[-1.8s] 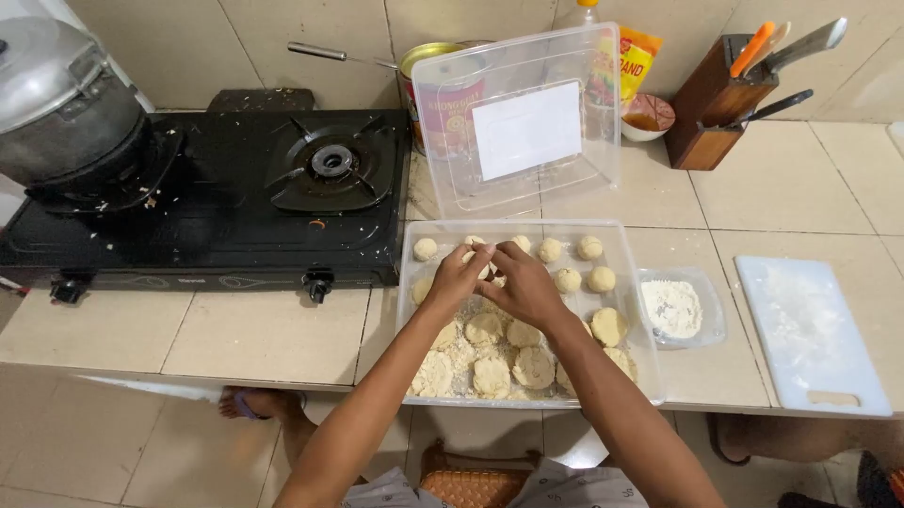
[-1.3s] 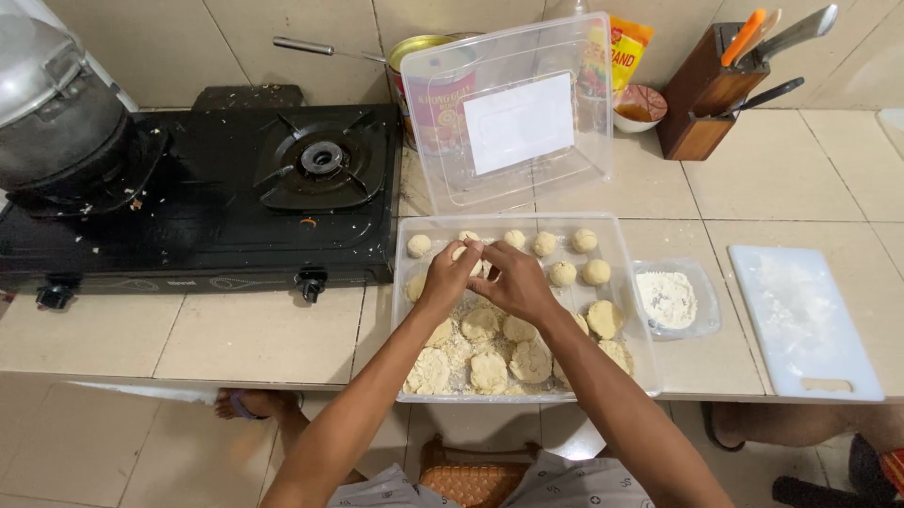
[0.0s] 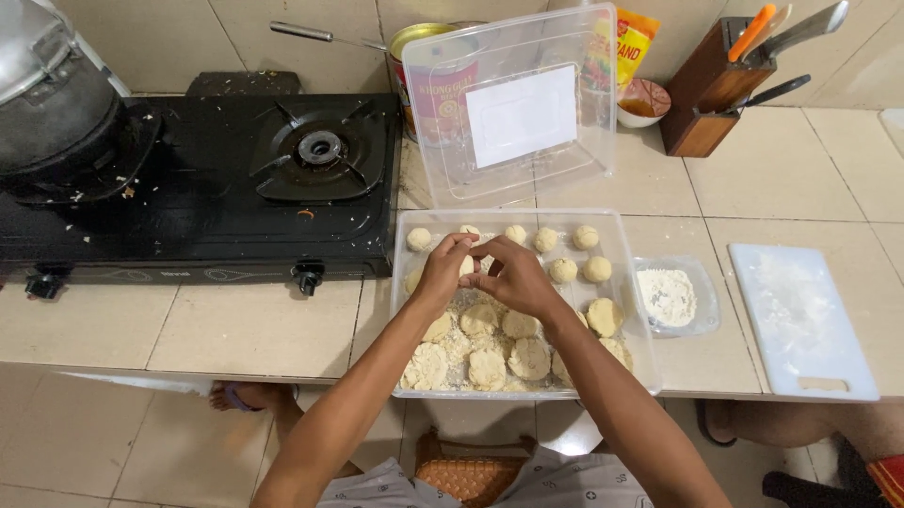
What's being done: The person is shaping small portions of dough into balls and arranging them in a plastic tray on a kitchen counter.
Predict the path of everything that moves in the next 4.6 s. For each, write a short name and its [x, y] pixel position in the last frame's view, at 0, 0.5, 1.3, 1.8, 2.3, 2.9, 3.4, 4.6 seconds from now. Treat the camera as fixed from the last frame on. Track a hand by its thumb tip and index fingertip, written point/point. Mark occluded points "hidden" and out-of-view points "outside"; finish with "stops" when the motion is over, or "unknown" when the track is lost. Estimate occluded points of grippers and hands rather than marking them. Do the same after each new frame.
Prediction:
pale dough ball: [465, 264] [464, 267] [465, 267] [495, 248] [465, 266] hidden hidden [462, 287]
pale dough ball: [412, 281] [412, 281] [412, 281] [412, 281] [412, 281] [416, 286] hidden [428, 263]
left hand: [466, 242]/[476, 235] [460, 247]/[468, 226] [457, 228]/[464, 233] [434, 220]/[438, 219] [421, 241]/[424, 237] [411, 235]/[420, 222] [419, 233]/[423, 222] [431, 235]/[430, 237]
right hand: [462, 283]/[468, 255] [461, 290]/[467, 257] [462, 287]/[464, 257] [484, 266]/[497, 234] [466, 282]/[467, 252] [427, 290]/[433, 271] [420, 295]/[435, 259] [437, 257]/[443, 243]

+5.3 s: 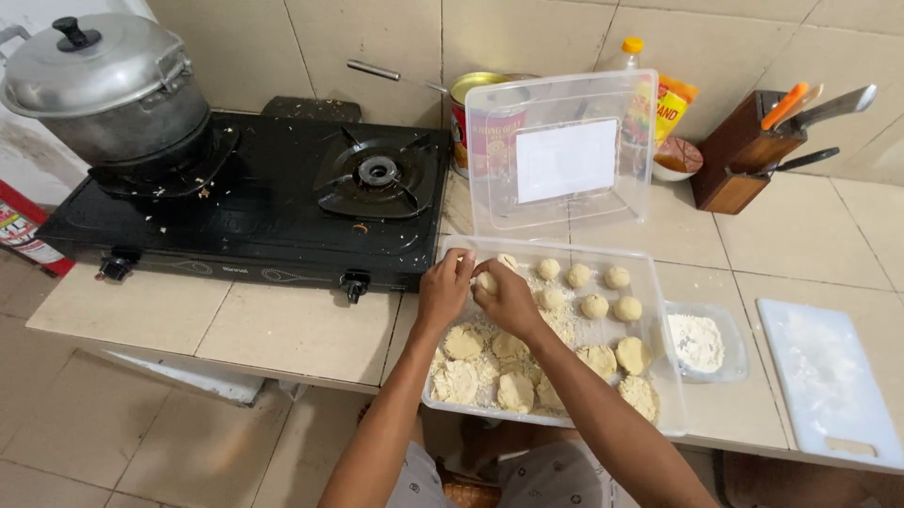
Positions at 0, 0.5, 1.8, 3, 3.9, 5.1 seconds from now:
left hand: [472, 256]/[470, 256] [470, 254]/[470, 258] [472, 254]/[470, 263] [463, 251]/[471, 259] [461, 251]/[471, 259] [509, 304]/[490, 297]
right hand: [473, 290]/[472, 270] [466, 280]/[479, 294] [471, 293]/[466, 290] [475, 279]/[473, 288] [471, 280]/[471, 272] [499, 277]/[504, 296]

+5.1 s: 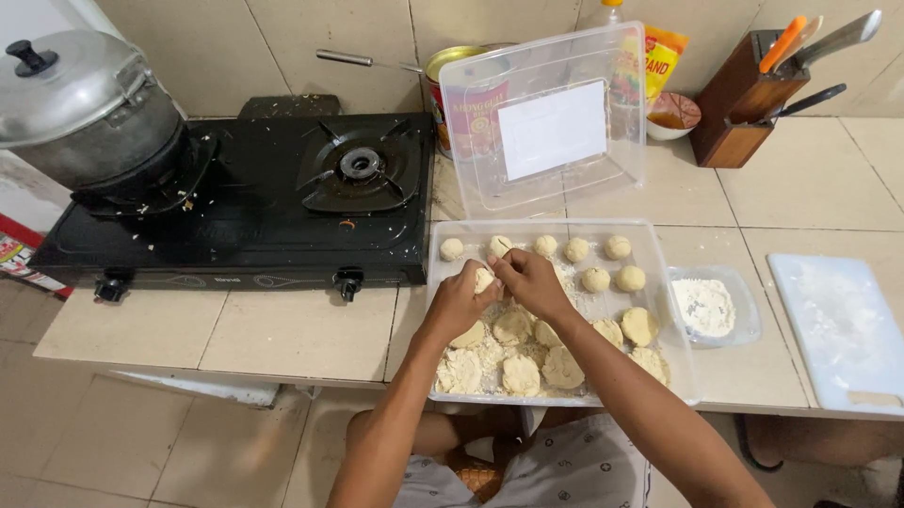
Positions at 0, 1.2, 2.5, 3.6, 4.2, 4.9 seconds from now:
left hand: [502, 287]/[484, 282] [502, 288]/[491, 265] [500, 284]/[492, 271] [491, 295]/[492, 290] [494, 286]/[490, 279] [492, 279]/[486, 273]

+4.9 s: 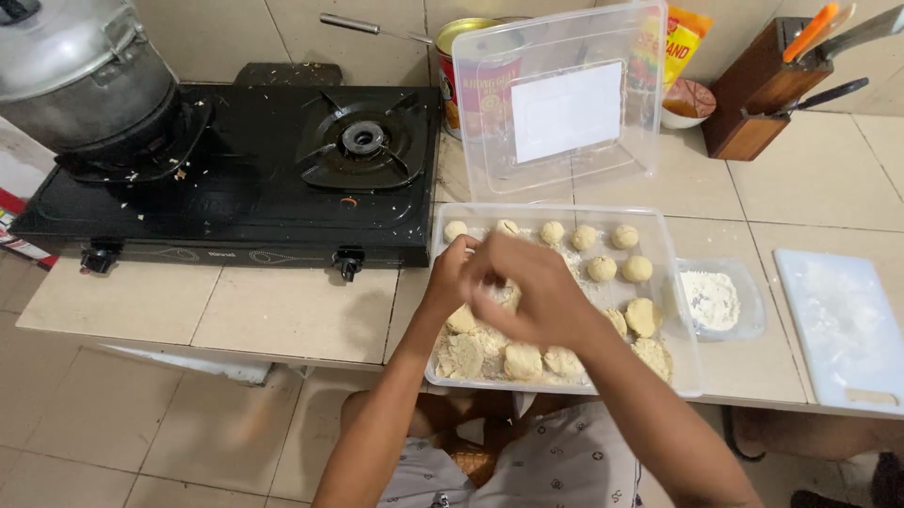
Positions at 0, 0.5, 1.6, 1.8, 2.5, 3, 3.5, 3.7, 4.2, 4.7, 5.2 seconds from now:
left hand: [499, 264]/[493, 258] [488, 269]/[487, 256] [496, 258]/[493, 263] [498, 270]/[497, 246] [487, 259]/[483, 254] [488, 268]/[493, 251] [487, 251]/[487, 254] [481, 250]/[486, 249] [494, 265]/[490, 266] [490, 261]/[500, 247] [499, 257]/[493, 250]
right hand: [466, 291]/[465, 286] [499, 256]/[508, 255] [503, 258]/[512, 258] stops

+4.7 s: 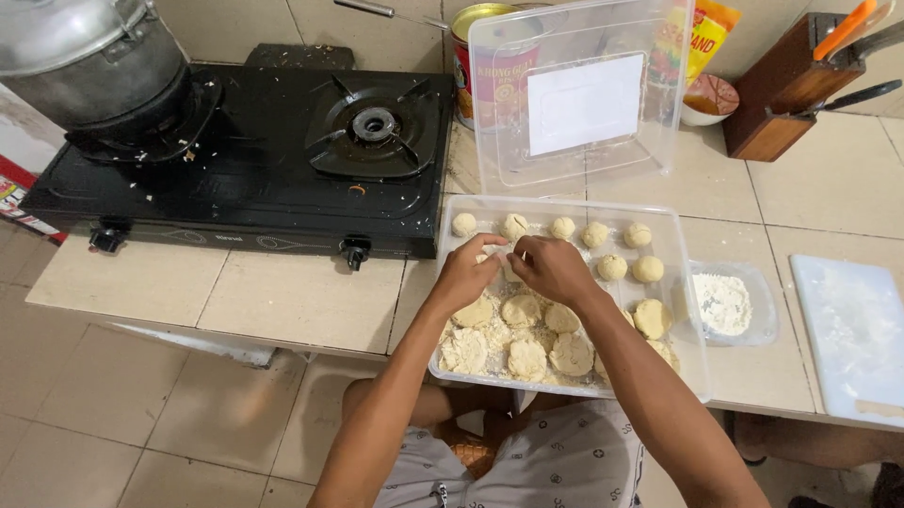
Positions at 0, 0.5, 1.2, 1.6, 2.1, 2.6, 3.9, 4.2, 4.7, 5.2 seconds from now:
left hand: [499, 258]/[510, 243] [508, 254]/[502, 246] [489, 262]/[501, 250] [490, 261]/[508, 241] [505, 257]/[504, 248] [503, 258]/[494, 245] [504, 262]/[501, 261] [522, 266]/[500, 262] [498, 267]/[502, 242] [503, 257]/[497, 249]

